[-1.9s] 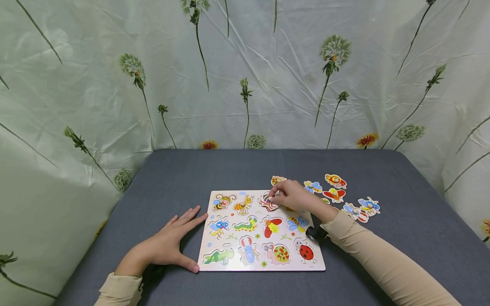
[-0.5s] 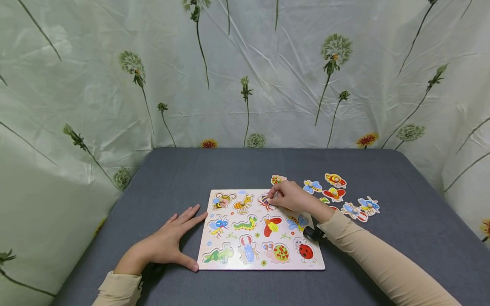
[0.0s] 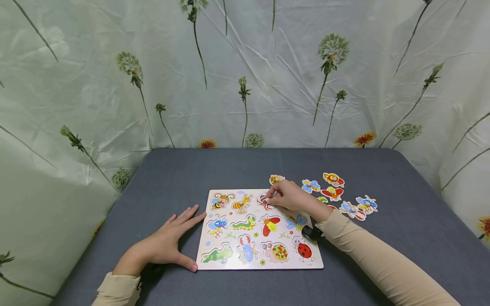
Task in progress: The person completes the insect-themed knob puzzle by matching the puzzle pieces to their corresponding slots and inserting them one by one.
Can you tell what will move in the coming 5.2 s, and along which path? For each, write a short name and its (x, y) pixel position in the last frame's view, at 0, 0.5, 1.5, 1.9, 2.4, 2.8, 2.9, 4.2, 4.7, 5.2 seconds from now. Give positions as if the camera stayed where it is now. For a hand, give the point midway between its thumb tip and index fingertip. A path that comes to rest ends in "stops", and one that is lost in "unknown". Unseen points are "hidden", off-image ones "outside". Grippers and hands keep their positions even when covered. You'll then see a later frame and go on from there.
right hand: (265, 203) (267, 199) (301, 176) (314, 176) (324, 177) stops

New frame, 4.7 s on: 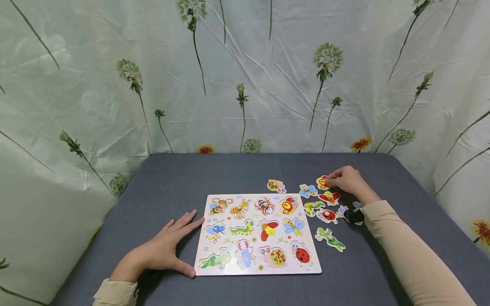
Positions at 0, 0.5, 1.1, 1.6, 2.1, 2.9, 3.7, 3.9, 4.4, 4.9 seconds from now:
red and yellow butterfly puzzle piece: (325, 182) (324, 181) (319, 182) (309, 191) (302, 198) (289, 205) stops
right hand: (326, 183) (325, 182) (320, 182) (310, 191) (301, 198) (289, 205) stops

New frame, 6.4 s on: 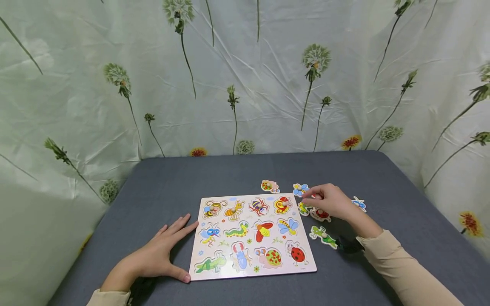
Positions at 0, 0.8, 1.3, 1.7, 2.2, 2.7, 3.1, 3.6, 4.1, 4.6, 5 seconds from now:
blue mosquito puzzle piece: (358, 204) (358, 204) (358, 204) (355, 205) (354, 205) (353, 205) (354, 204) (356, 203) (354, 202) (348, 201) (338, 200)
right hand: (301, 202) (339, 198) (348, 201) (354, 201) (355, 205) (355, 207) (355, 206) (357, 204) (355, 204) (349, 202) (338, 199)

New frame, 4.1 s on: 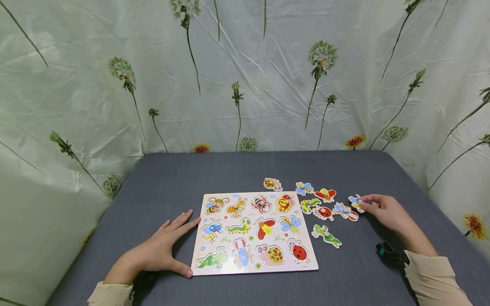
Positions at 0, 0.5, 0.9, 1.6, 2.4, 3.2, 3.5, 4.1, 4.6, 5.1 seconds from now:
blue mosquito puzzle piece: (358, 202) (351, 200) (341, 199) (318, 194) (293, 198) (271, 203) (262, 204) (245, 210) (232, 217) (220, 224)
right hand: (358, 204) (352, 202) (341, 199) (318, 196) (294, 200) (271, 205) (261, 206) (244, 212) (230, 218) (218, 225)

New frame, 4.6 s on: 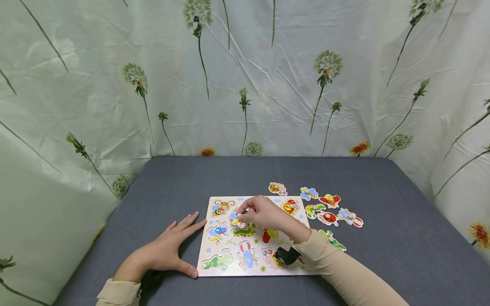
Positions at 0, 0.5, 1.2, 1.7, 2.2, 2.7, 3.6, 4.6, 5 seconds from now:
blue mosquito puzzle piece: (238, 218) (226, 225) (218, 232) stops
right hand: (235, 220) (224, 226) (215, 234) (213, 236) (213, 236) (213, 237) (214, 236) (229, 225) (238, 219)

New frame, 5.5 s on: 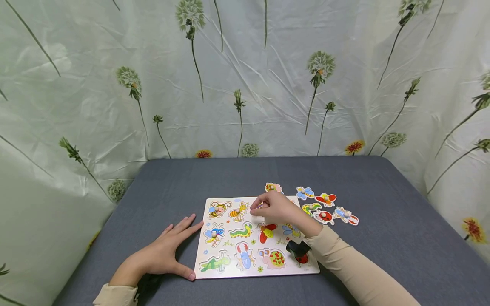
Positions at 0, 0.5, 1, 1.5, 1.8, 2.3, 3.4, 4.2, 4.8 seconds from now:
green caterpillar puzzle piece: (311, 208) (311, 208) (311, 208) (311, 208) (311, 208) (310, 209) (310, 205) (289, 207) (268, 213)
right hand: (249, 214) (266, 206) (284, 203) (302, 204) (305, 209) (309, 212) (308, 206) (290, 210) (273, 218)

